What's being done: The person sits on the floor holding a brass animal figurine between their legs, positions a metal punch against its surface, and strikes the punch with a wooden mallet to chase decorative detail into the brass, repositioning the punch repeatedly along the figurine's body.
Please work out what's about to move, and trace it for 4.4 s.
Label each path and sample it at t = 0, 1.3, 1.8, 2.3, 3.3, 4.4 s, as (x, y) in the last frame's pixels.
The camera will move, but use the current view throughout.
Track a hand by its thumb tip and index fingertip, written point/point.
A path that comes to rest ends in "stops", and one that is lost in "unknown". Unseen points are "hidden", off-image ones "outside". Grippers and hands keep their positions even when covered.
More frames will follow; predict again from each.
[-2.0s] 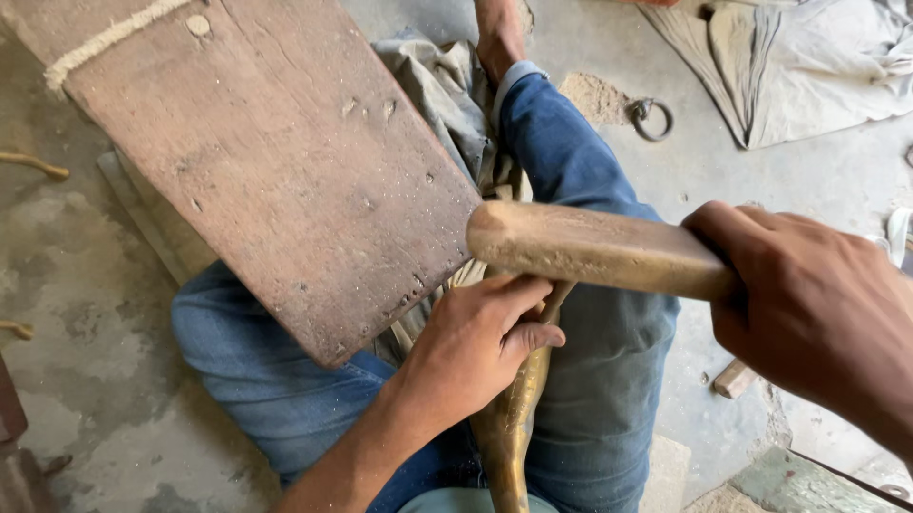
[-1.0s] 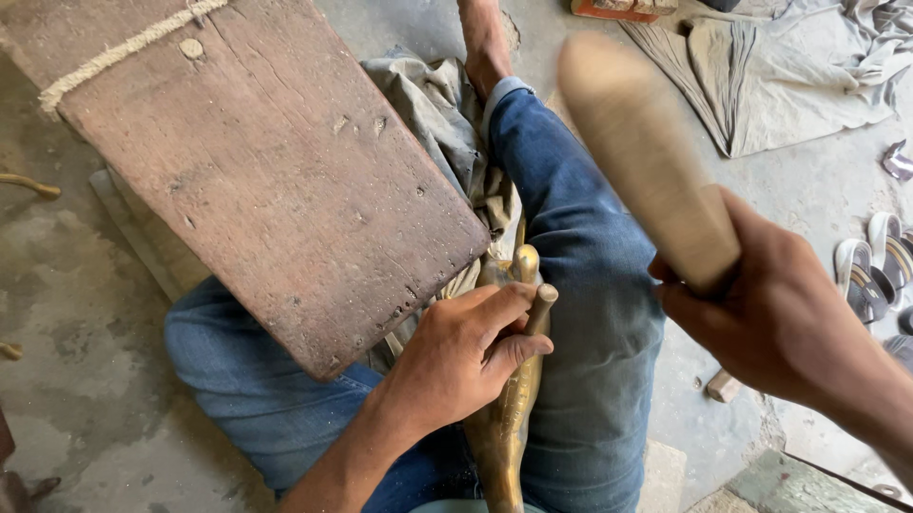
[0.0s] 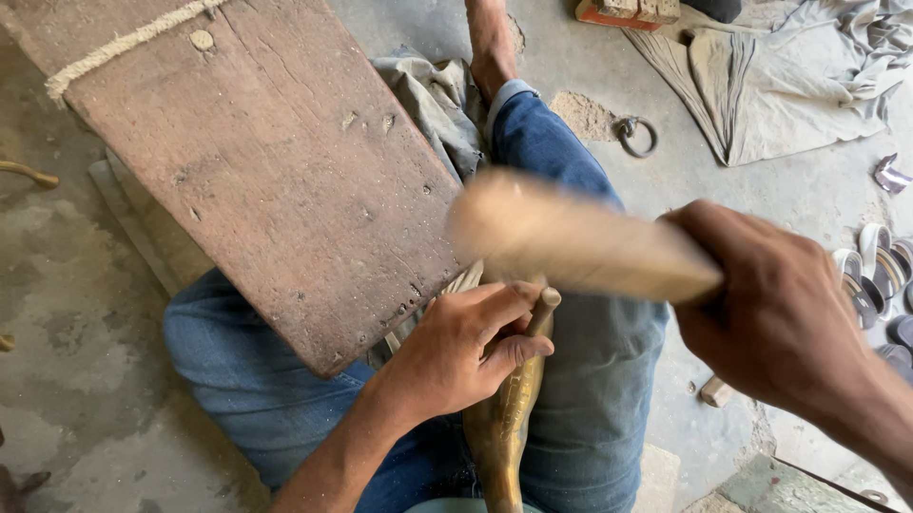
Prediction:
wooden mallet stick: (613, 252) (631, 282) (619, 276) (632, 259) (737, 248) (685, 275)
left hand: (552, 349)/(542, 301) (557, 349)/(553, 313) (562, 353)/(546, 324) (563, 349)/(566, 304) (556, 349)/(554, 298) (570, 335)/(554, 297)
right hand: (693, 289)/(674, 242) (701, 305)/(681, 268) (716, 319)/(701, 284) (714, 314)/(704, 282) (676, 339)/(704, 310) (730, 318)/(747, 257)

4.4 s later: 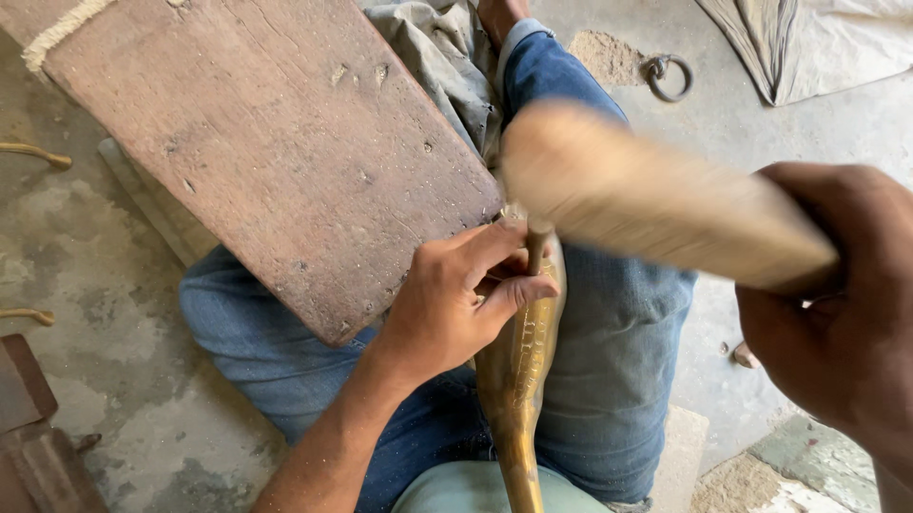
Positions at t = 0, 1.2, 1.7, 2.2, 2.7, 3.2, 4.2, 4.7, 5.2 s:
wooden mallet stick: (692, 211) (745, 114) (678, 254) (764, 283) (701, 301) (651, 301) (658, 233) (658, 211) (654, 285)
metal punch: (536, 252) (558, 259) (546, 279) (550, 335) (553, 340) (555, 345) (544, 335) (539, 334) (533, 344)
left hand: (554, 286)/(538, 245) (574, 297)/(553, 257) (572, 300)/(544, 269) (562, 357)/(549, 306) (564, 355)/(553, 318) (565, 365)/(556, 323) (555, 365)/(543, 324) (554, 364)/(540, 326) (557, 364)/(536, 339)
right hand: (745, 259)/(766, 183) (748, 223)/(761, 167) (782, 290)/(767, 226) (689, 356)/(723, 336) (730, 355)/(767, 263) (742, 344)/(729, 276) (698, 316)/(718, 230) (709, 309)/(721, 235) (753, 307)/(723, 255)

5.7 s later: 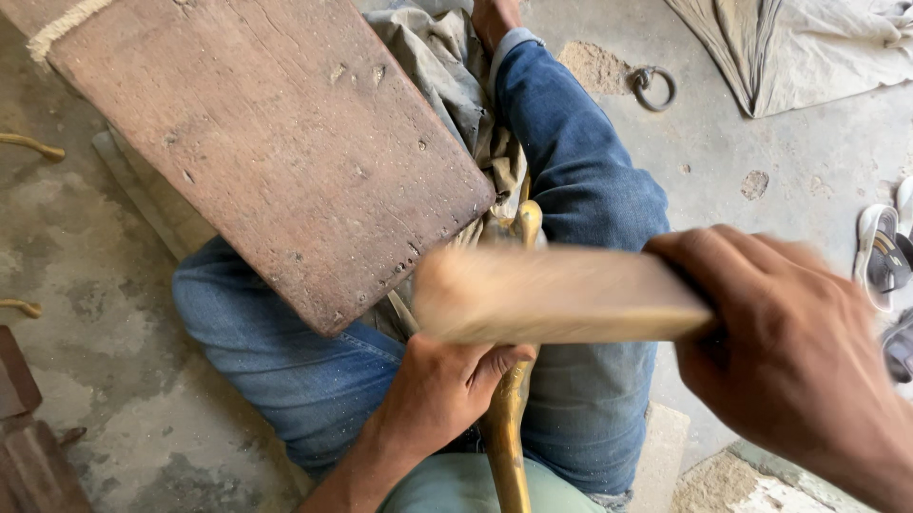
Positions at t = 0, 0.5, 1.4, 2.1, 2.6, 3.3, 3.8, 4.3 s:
wooden mallet stick: (599, 295) (615, 297) (579, 281) (598, 295) (571, 279) (581, 250) (655, 237) (654, 245)
metal punch: hidden hidden hidden hidden (505, 336) (500, 340) (491, 311) (506, 306)
left hand: (530, 356)/(519, 332) (532, 358)/(518, 335) (523, 352)/(509, 331) (524, 352)/(514, 332) (517, 352)/(507, 331) (515, 360)/(494, 337) (519, 327)/(499, 293) (532, 332)/(511, 304)
right hand: (685, 315)/(663, 251) (698, 312)/(675, 271) (658, 294)/(646, 238) (688, 321)/(678, 270) (655, 288)/(644, 227) (642, 296)/(642, 235) (633, 309)/(667, 300) (656, 326)/(678, 259)

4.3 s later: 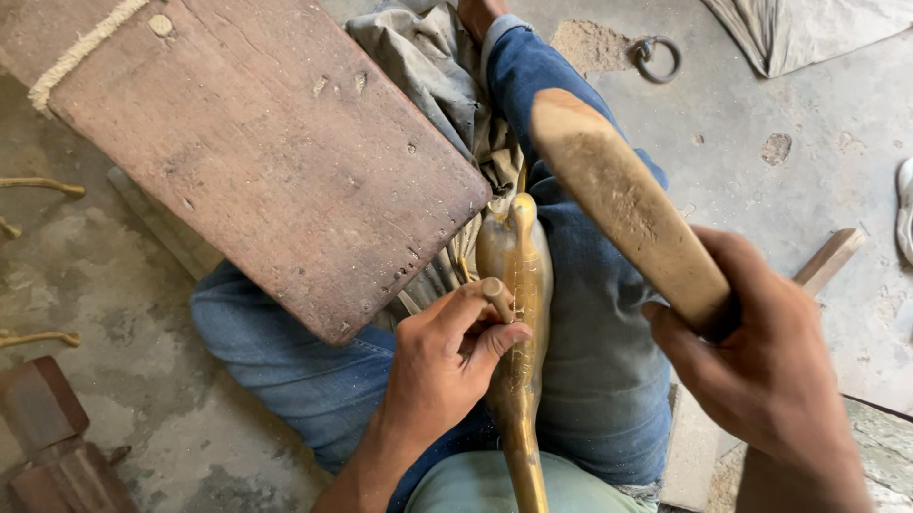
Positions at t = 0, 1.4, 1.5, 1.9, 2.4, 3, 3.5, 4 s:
wooden mallet stick: (645, 231) (629, 241) (636, 255) (703, 293) (773, 284) (686, 329) (678, 333) (673, 326)
metal punch: (501, 304) (473, 338) (493, 355) (514, 360) (527, 365) hidden hidden hidden
left hand: (527, 327)/(505, 301) (506, 353)/(485, 337) (524, 369)/(499, 349) (532, 378)/(516, 346) (538, 384)/(531, 339) (535, 383)/(524, 346) (526, 380)/(521, 346) (527, 381)/(518, 351)
right hand: (652, 313)/(671, 243) (698, 303)/(703, 223) (707, 306)/(692, 223) (745, 350)/(743, 241) (782, 334)/(817, 222) (778, 346)/(743, 263) (793, 348)/(689, 273) (775, 350)/(721, 252)

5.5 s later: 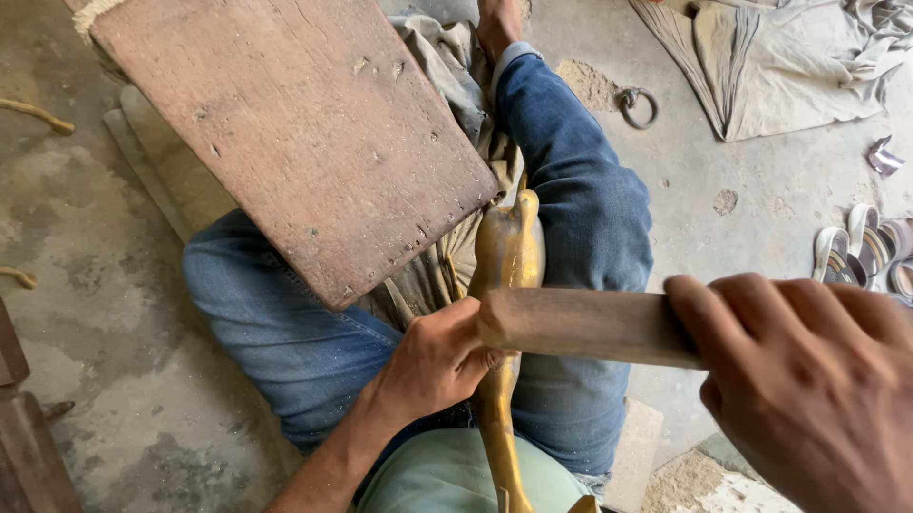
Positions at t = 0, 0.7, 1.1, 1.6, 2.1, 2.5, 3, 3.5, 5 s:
wooden mallet stick: (635, 326) (621, 330) (643, 319) (613, 294) (629, 310) (612, 280) (613, 291) (618, 282) (584, 260)
metal punch: hidden hidden (454, 296) (467, 307) (481, 317) (491, 326) (492, 326) (493, 327) (483, 314)
left hand: (509, 351)/(508, 330) (501, 352)/(500, 326) (480, 319)/(469, 295) (511, 335)/(494, 301) (504, 354)/(489, 332) (510, 345)/(492, 327) (509, 347)/(498, 322) (508, 345)/(489, 320) (502, 340)/(479, 320)
right hand: (717, 364)/(682, 291) (690, 363)/(672, 286) (727, 349)/(696, 268) (688, 324)/(659, 253) (706, 335)/(672, 259) (683, 304)/(653, 243) (673, 308)/(646, 248) (678, 306)/(648, 249) (642, 280)/(621, 228)

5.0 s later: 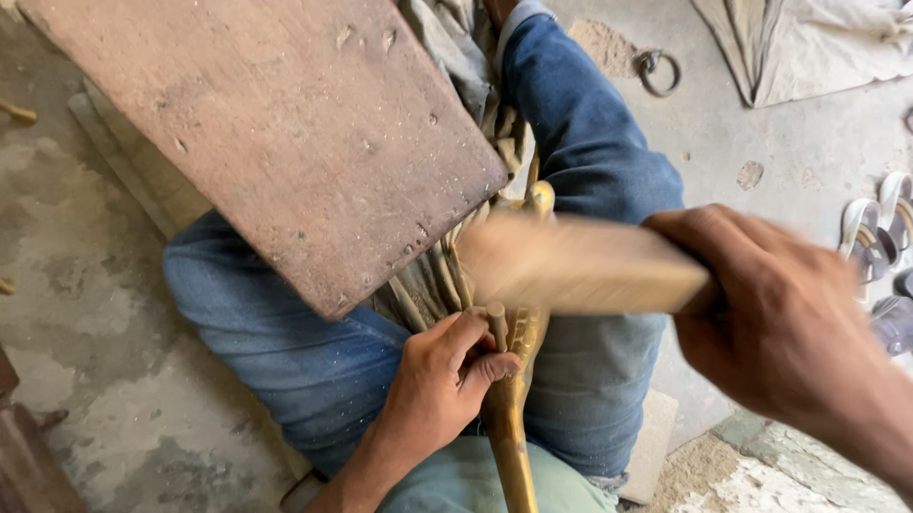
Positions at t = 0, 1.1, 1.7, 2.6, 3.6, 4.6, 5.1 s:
wooden mallet stick: (613, 266) (639, 296) (653, 307) (731, 304) (676, 218) (740, 87) (737, 97)
metal punch: (498, 329) (513, 352) (510, 356) (488, 510) (422, 251) (541, 185) (542, 200)
left hand: (520, 359)/(493, 335) (532, 373)/(508, 347) (528, 374)/(513, 336) outside/(516, 490) (460, 285)/(440, 260) (551, 230)/(544, 173) (545, 237)/(543, 189)
right hand: (683, 291)/(658, 230) (722, 315)/(687, 252) (705, 329)/(679, 266) (656, 337)/(674, 321) (647, 287)/(651, 249) (741, 140)/(740, 106) (747, 125)/(744, 87)

